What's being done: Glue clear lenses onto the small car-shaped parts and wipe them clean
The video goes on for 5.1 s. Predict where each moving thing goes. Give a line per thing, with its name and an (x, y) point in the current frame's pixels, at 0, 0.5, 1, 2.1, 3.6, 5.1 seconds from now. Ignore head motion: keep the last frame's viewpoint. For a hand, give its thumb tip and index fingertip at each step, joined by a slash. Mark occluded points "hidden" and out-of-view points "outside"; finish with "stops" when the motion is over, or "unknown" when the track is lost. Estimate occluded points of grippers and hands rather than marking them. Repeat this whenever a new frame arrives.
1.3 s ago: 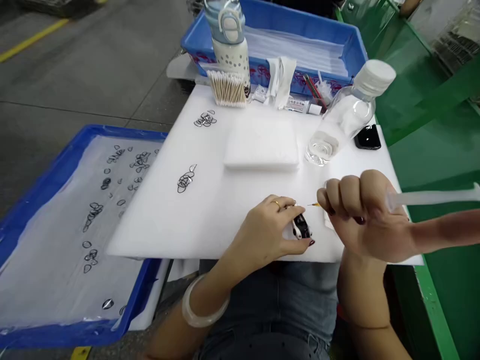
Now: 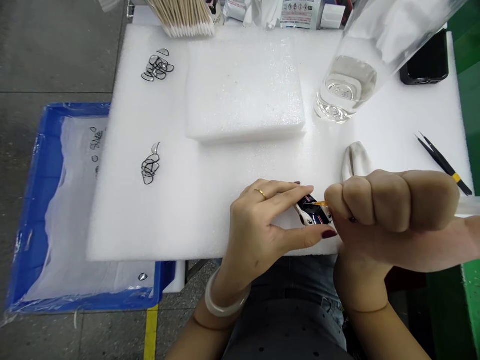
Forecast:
black and white toy car: (313, 212) (313, 212) (313, 211) (313, 214) (287, 209) (287, 209)
glue syringe with orange tip: (409, 206) (413, 205) (415, 207) hidden (258, 66) (258, 66)
white wiping cloth: (356, 163) (356, 163) (356, 163) (356, 163) hidden outside
clear plastic bottle with white cap: (379, 48) (379, 48) (379, 48) (379, 48) (379, 48) outside
small clear black-rimmed lens: hidden hidden hidden hidden (141, 187) (219, 204)
left hand: (332, 222)/(317, 191) (331, 221)/(318, 192) (333, 223)/(319, 192) (328, 232)/(315, 197) (126, 189)/(141, 181) (210, 207)/(221, 201)

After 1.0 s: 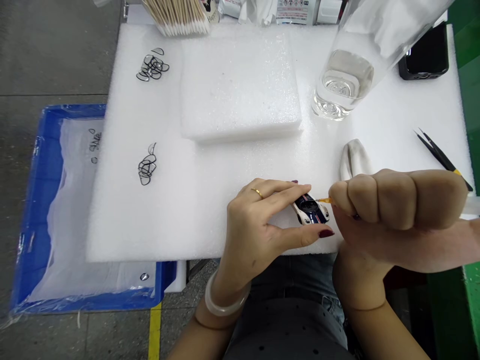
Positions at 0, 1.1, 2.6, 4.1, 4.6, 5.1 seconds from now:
black and white toy car: (311, 210) (310, 212) (284, 208) stops
glue syringe with orange tip: (413, 204) hidden (249, 62) stops
white wiping cloth: (354, 160) (354, 160) hidden outside hidden hidden
clear plastic bottle with white cap: (373, 45) (373, 45) (373, 45) outside outside outside
small clear black-rimmed lens: hidden hidden (136, 188) (216, 204) (249, 247) (221, 235)
left hand: (330, 222)/(317, 191) (326, 231)/(312, 196) (121, 190)/(137, 182) (207, 207)/(218, 201) (239, 247)/(258, 230) (211, 246)/(236, 219)

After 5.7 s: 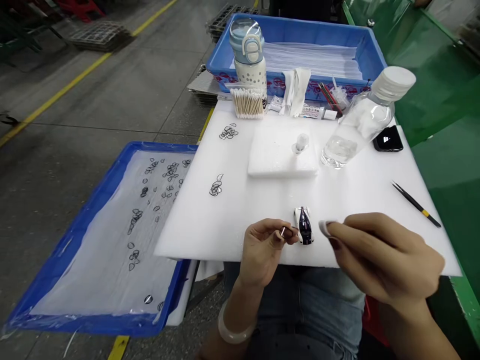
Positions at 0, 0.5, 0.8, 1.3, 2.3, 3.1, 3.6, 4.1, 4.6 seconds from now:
white wiping cloth: (329, 229) (332, 228) (342, 229) (310, 237) (394, 233) (326, 228) (325, 228) (336, 226) (320, 231)
small clear black-rimmed lens: (285, 232) (308, 235) (299, 236) (295, 239) (306, 229) (303, 224) (303, 225) hidden hidden
left hand: (289, 235)/(288, 227) (309, 240)/(310, 232) (300, 235)/(301, 230) (305, 238)/(298, 231) (300, 233)/(309, 227) (297, 230)/(303, 218) (298, 229)/(303, 218) (307, 243)/(312, 215) (305, 234)/(306, 214)
right hand: (333, 234)/(326, 230) (334, 231)/(328, 228) (342, 235)/(338, 228) (313, 250)/(302, 240) (381, 222)/(372, 228) (317, 226)/(318, 228) (315, 226)/(318, 228) (333, 226)/(331, 225) (321, 238)/(316, 233)

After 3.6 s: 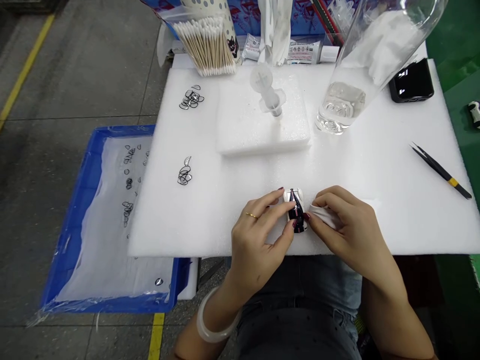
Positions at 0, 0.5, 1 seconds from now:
white wiping cloth: (323, 214) (336, 212) (315, 219)
left hand: (289, 216)/(294, 204) (301, 231)/(305, 199) (297, 222)/(298, 199)
right hand: (310, 212)/(313, 214) (332, 211)/(329, 212) (317, 227)/(309, 222)

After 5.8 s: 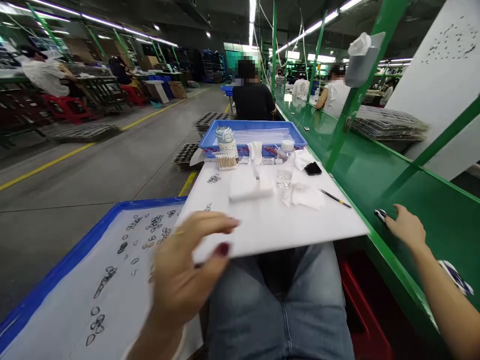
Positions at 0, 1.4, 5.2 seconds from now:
black and white toy car: (381, 215) (273, 229) (274, 226)
glue syringe with orange tip: (257, 173) (275, 172) (261, 168)
right hand: (387, 210)/(394, 202) (256, 169)/(256, 175) unknown

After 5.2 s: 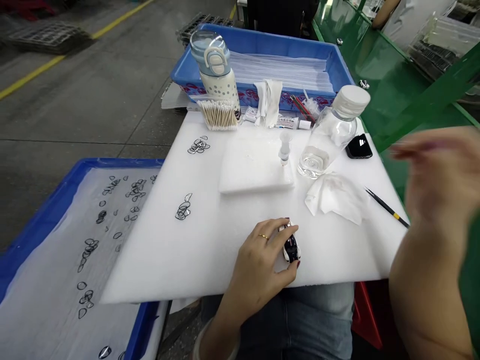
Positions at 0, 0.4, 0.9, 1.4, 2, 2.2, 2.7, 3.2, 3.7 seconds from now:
white wiping cloth: (335, 197) (333, 197) (337, 199) (356, 186) (441, 175) (433, 136) (391, 153) (374, 160) (368, 160)
clear plastic bottle with white cap: (330, 135) (330, 135) (330, 135) (330, 135) (330, 135) (330, 135) (365, 128) (393, 123) (391, 127)
left hand: (290, 257)/(297, 229) (287, 256)/(299, 230) (289, 255)/(300, 231) (290, 255)/(299, 231) (291, 254)/(300, 229) (291, 256)/(300, 231) (301, 263)/(301, 228) (178, 216)/(183, 207) (177, 223)/(186, 220)

